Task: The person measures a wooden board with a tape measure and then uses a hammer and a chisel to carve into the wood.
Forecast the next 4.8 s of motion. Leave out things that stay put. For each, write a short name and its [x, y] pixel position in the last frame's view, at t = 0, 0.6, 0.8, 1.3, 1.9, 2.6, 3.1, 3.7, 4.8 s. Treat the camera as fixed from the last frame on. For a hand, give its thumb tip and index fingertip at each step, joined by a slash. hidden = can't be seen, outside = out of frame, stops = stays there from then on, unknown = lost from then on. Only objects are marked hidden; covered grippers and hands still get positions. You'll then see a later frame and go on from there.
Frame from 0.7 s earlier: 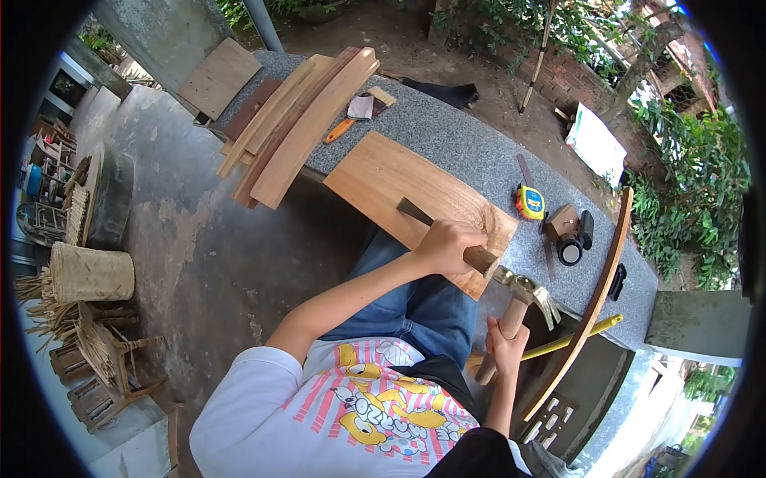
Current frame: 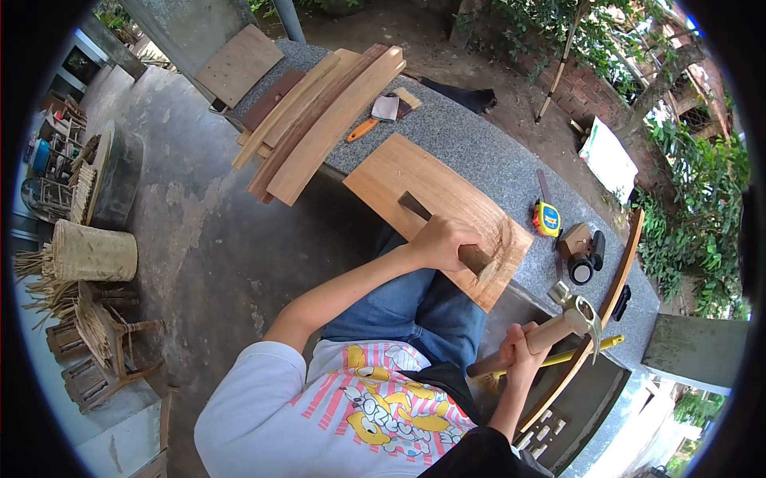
claw hammer with wooden handle: [551, 332] [507, 302] [524, 310] [538, 290] [488, 268] [521, 299] [562, 338] [514, 306] [528, 295]
chisel with wooden handle: [444, 233] [435, 221] [422, 214] [416, 206] [407, 197] [442, 223] [462, 236] [452, 225] [414, 199]
left hand: [467, 260]/[475, 248] [464, 240]/[463, 230] [452, 234]/[449, 224] [440, 227]/[443, 214] [431, 216]/[434, 204] [466, 246]/[469, 233] [486, 262]/[490, 248] [476, 248]/[482, 236] [443, 220]/[446, 208]
right hand: [514, 325]/[516, 339] [483, 308]/[487, 326] [494, 312]/[497, 329] [504, 284]/[509, 303] [468, 281]/[473, 300] [491, 310]/[496, 323] [531, 324]/[531, 337] [495, 313]/[497, 330] [495, 296]/[495, 316]

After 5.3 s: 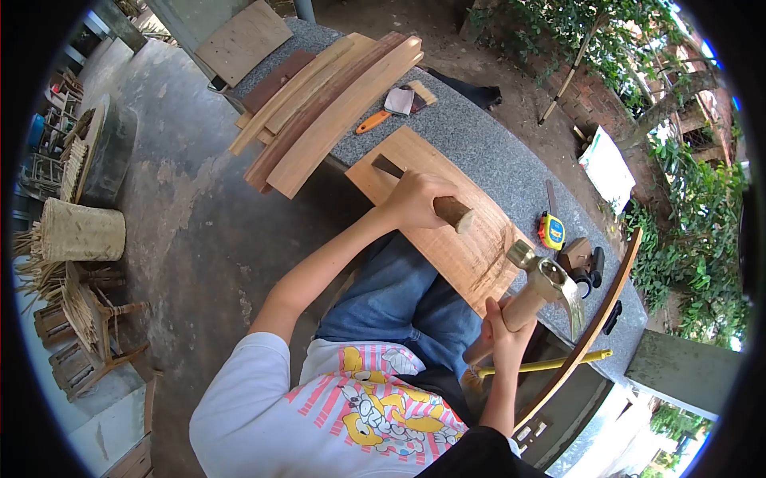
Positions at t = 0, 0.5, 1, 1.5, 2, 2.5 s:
claw hammer with wooden handle: [524, 305] [514, 315] [533, 359] [552, 386] [547, 383] [544, 373]
chisel with wooden handle: [420, 194] [439, 213] [502, 285] [496, 274] [484, 260] [470, 243]
left hand: [450, 216]/[453, 203] [469, 236]/[467, 223] [520, 311]/[528, 298] [508, 307]/[516, 288] [495, 279]/[501, 270] [485, 268]/[496, 256]
right hand: [490, 299]/[490, 319] [489, 325]/[491, 345] [508, 364]/[507, 378] [540, 366]/[534, 375] [527, 356]/[520, 361] [523, 347]/[520, 356]

